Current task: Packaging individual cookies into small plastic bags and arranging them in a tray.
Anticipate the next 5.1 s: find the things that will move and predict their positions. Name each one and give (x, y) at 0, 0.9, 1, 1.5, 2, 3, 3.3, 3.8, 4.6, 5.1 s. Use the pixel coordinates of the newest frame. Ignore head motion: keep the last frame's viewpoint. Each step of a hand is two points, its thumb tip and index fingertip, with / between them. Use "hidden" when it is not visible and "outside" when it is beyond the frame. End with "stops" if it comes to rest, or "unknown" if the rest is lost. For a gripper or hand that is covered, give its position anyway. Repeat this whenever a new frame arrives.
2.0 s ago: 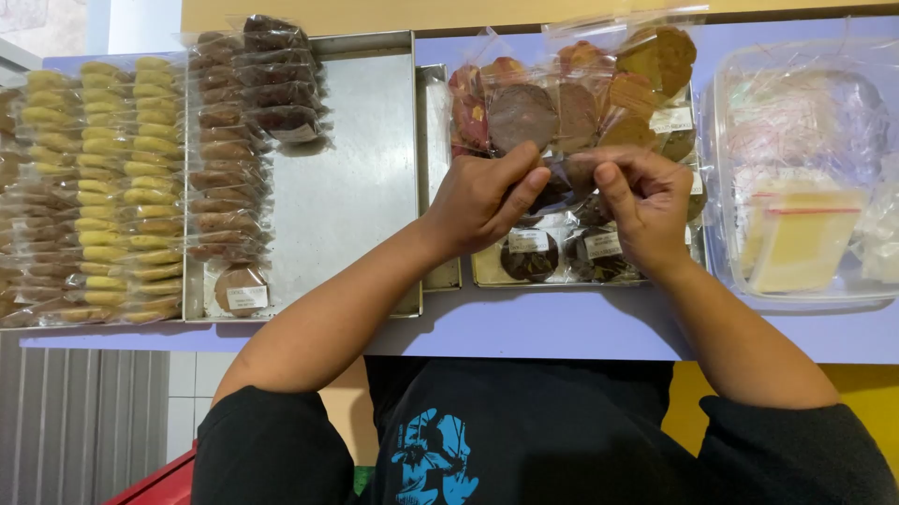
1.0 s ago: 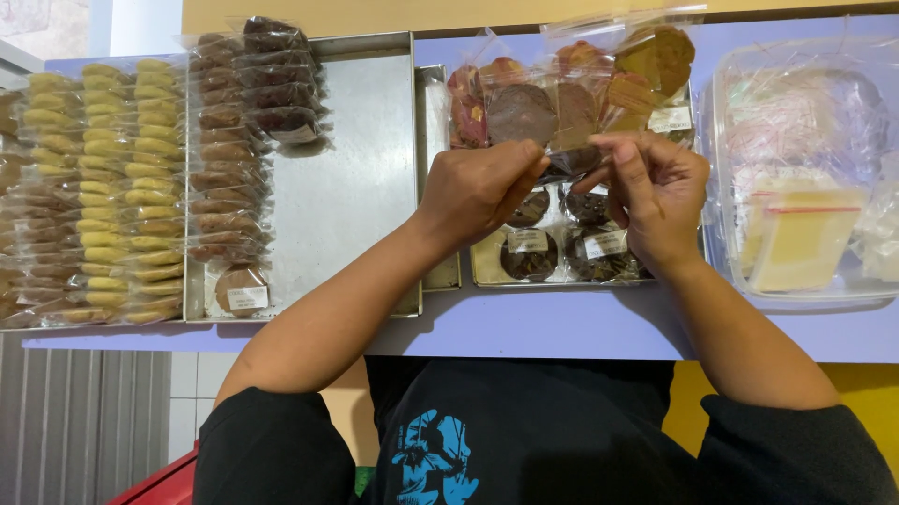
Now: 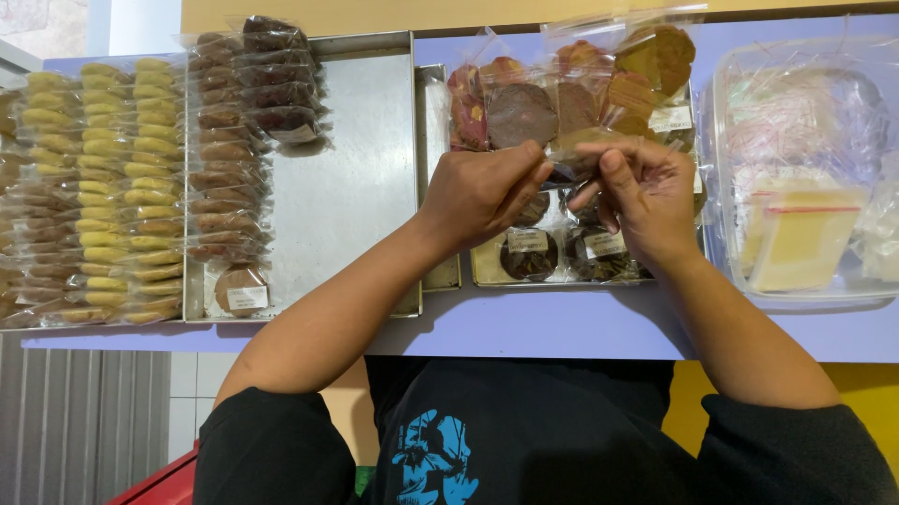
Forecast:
dark chocolate cookie in clear labelled bag: (573, 161) (574, 168) (574, 168) (575, 172) (572, 177) (569, 185) (566, 187) (563, 179) (567, 180) (566, 173)
left hand: (544, 170)/(534, 182) (559, 188)/(538, 181) (558, 186)/(537, 181) (549, 184)/(543, 183) (545, 184)/(541, 188) (542, 192)/(533, 198) (544, 193)/(535, 200) (544, 191)/(536, 197) (547, 192)/(541, 199) (544, 174)/(529, 185)
right hand: (607, 152)/(583, 148) (611, 152)/(585, 149) (611, 151)/(584, 149) (613, 156)/(590, 153) (612, 159)/(600, 150) (611, 155)/(600, 155) (597, 173)/(586, 161) (653, 134)/(650, 164) (588, 162)/(572, 135) (599, 154)/(598, 157)

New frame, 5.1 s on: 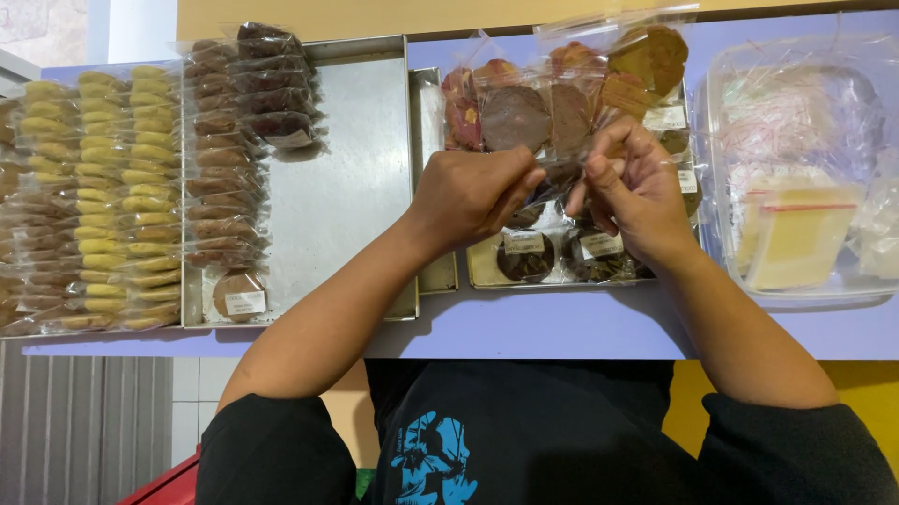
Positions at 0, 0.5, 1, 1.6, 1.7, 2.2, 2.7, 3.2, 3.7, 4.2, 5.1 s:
dark chocolate cookie in clear labelled bag: (559, 174) (559, 164) (557, 168) (565, 164) (566, 161) (565, 152) (563, 145) (567, 143) (572, 147) (582, 152) (594, 156)
left hand: (536, 176)/(521, 187) (531, 157)/(525, 164) (529, 165)/(523, 167) (536, 161)/(525, 160) (541, 164)/(526, 162) (537, 160)/(529, 164) (539, 171)/(532, 173) (545, 171)/(531, 176) (542, 170)/(529, 185) (544, 178)/(530, 200) (544, 179)/(531, 203)
right hand: (592, 155)/(591, 158) (595, 159)/(599, 162) (576, 170)/(571, 153) (606, 149)/(598, 155) (601, 151)/(595, 157) (614, 154)/(606, 157) (619, 152)/(610, 159) (624, 157)/(615, 165) (628, 159)/(616, 174) (631, 171)/(625, 189) (633, 182)/(634, 200)

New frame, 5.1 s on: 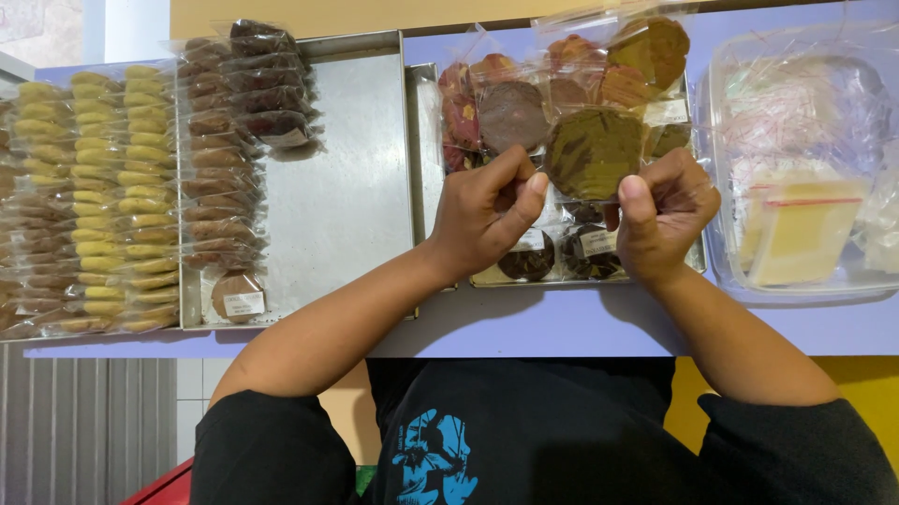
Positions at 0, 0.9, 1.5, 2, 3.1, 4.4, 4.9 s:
dark chocolate cookie in clear labelled bag: (593, 154) (562, 162) (557, 161) (586, 186) (586, 171) (574, 183) (569, 194)
left hand: (542, 179)/(529, 202) (555, 174)/(523, 213) (546, 180)/(528, 201) (550, 191)/(539, 171) (553, 177)/(508, 71) (568, 222)/(538, 181) (564, 216)/(550, 191)
right hand: (634, 180)/(634, 198) (602, 174)/(610, 184) (605, 145)/(609, 132) (607, 143)/(570, 149) (610, 139)/(612, 133) (596, 168)/(614, 138) (576, 221)/(570, 178)

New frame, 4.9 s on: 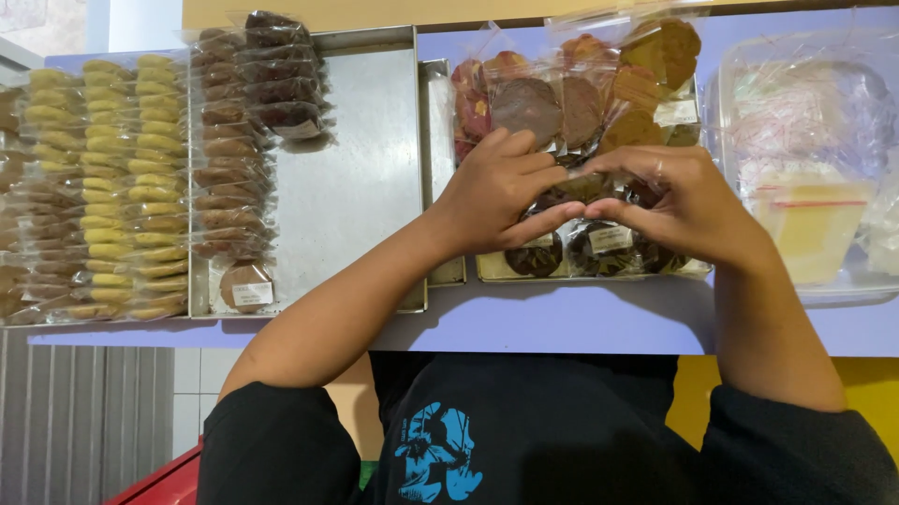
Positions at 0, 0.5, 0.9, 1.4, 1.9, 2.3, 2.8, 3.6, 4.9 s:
dark chocolate cookie in clear labelled bag: (583, 189) (461, 70) (283, 129) (282, 135) (290, 133) stops
dark chocolate cookie in clear labelled bag: (605, 250) (605, 250) (605, 250) (605, 250) (605, 250) (605, 250) (599, 250) (629, 132) (562, 184)
left hand: (579, 210)/(564, 186) (580, 243)/(561, 217) (571, 234)/(562, 217) (566, 229)/(554, 208) (562, 230)/(542, 215) (542, 195)/(534, 187) (542, 194)/(537, 189) (554, 195)/(541, 176) (560, 167)/(579, 173)
right hand: (588, 217)/(583, 173) (475, 100)/(509, 76) (305, 141)/(321, 118) (302, 144)/(278, 88) (579, 33)/(601, 51) (588, 203)/(584, 202) (604, 281)/(598, 219) (597, 118)/(637, 107) (609, 127)/(605, 90)

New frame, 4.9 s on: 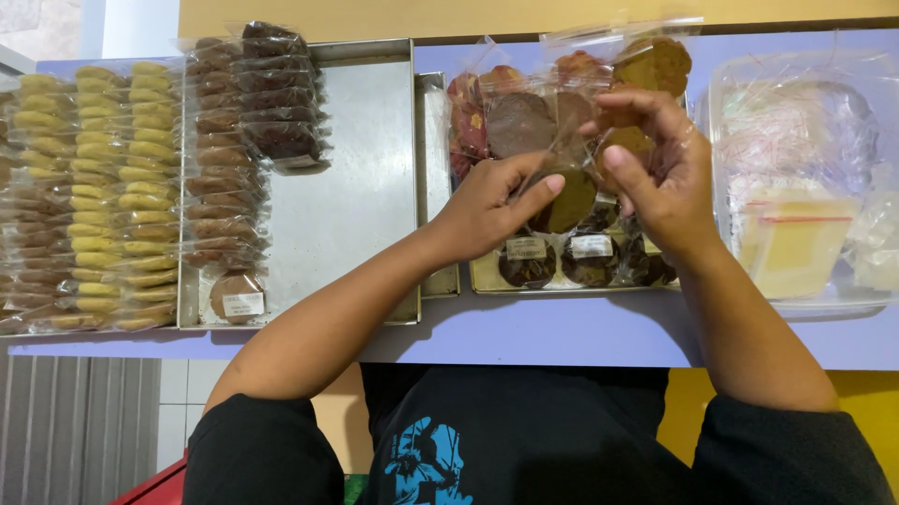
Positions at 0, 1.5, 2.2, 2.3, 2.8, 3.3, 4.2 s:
dark chocolate cookie in clear labelled bag: (559, 198) (555, 200) (554, 207) (553, 209) (545, 226) stops
left hand: (559, 182)/(576, 187) (541, 161)/(547, 193) (548, 175)/(570, 172) (542, 178)/(567, 171) (545, 180)/(554, 201) (545, 186)/(563, 185) (551, 185)/(534, 215)
right hand: (607, 143)/(603, 107) (639, 182)/(578, 187) (556, 165)/(553, 154) (551, 167)/(548, 150) (571, 152)/(584, 139) (562, 168)/(558, 163) (552, 182)/(546, 182)

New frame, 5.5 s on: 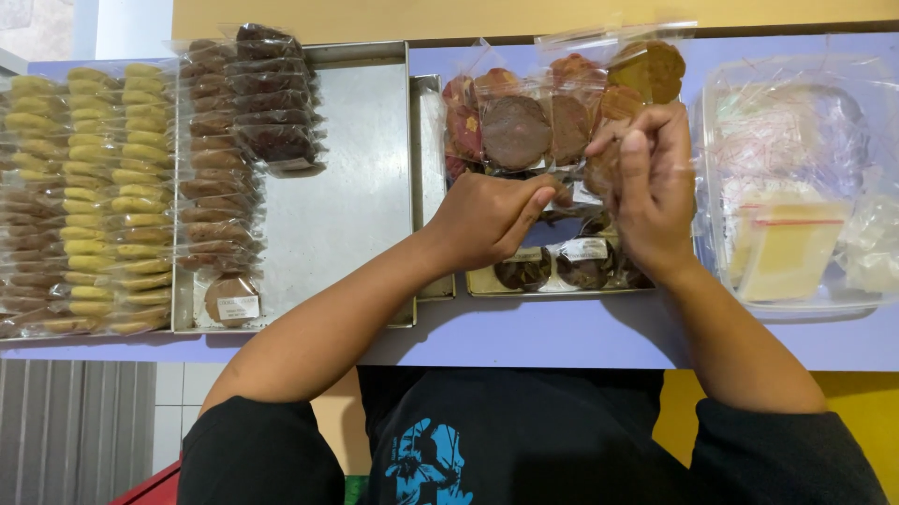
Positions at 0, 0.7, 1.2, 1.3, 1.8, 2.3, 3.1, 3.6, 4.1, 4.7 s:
dark chocolate cookie in clear labelled bag: (551, 223) (539, 212) (525, 177) (523, 173) (538, 195) (559, 233) (539, 195) (528, 183) (527, 160) (525, 158)
left hand: (545, 197)/(567, 193) (538, 186)/(561, 185) (513, 156)/(538, 140) (507, 153)/(538, 135) (517, 176)/(551, 137) (532, 192)/(564, 156) (509, 163)/(518, 169) (501, 154)/(510, 163) (491, 139)/(500, 149) (492, 135)/(493, 145)
right hand: (636, 137)/(625, 141) (701, 100)/(688, 115) (641, 127)/(598, 147) (628, 133)/(576, 164) (556, 163)/(557, 190) (560, 205)/(574, 222) (576, 162)/(568, 116) (659, 118)/(630, 164) (692, 134)/(625, 166) (616, 153)/(619, 104)

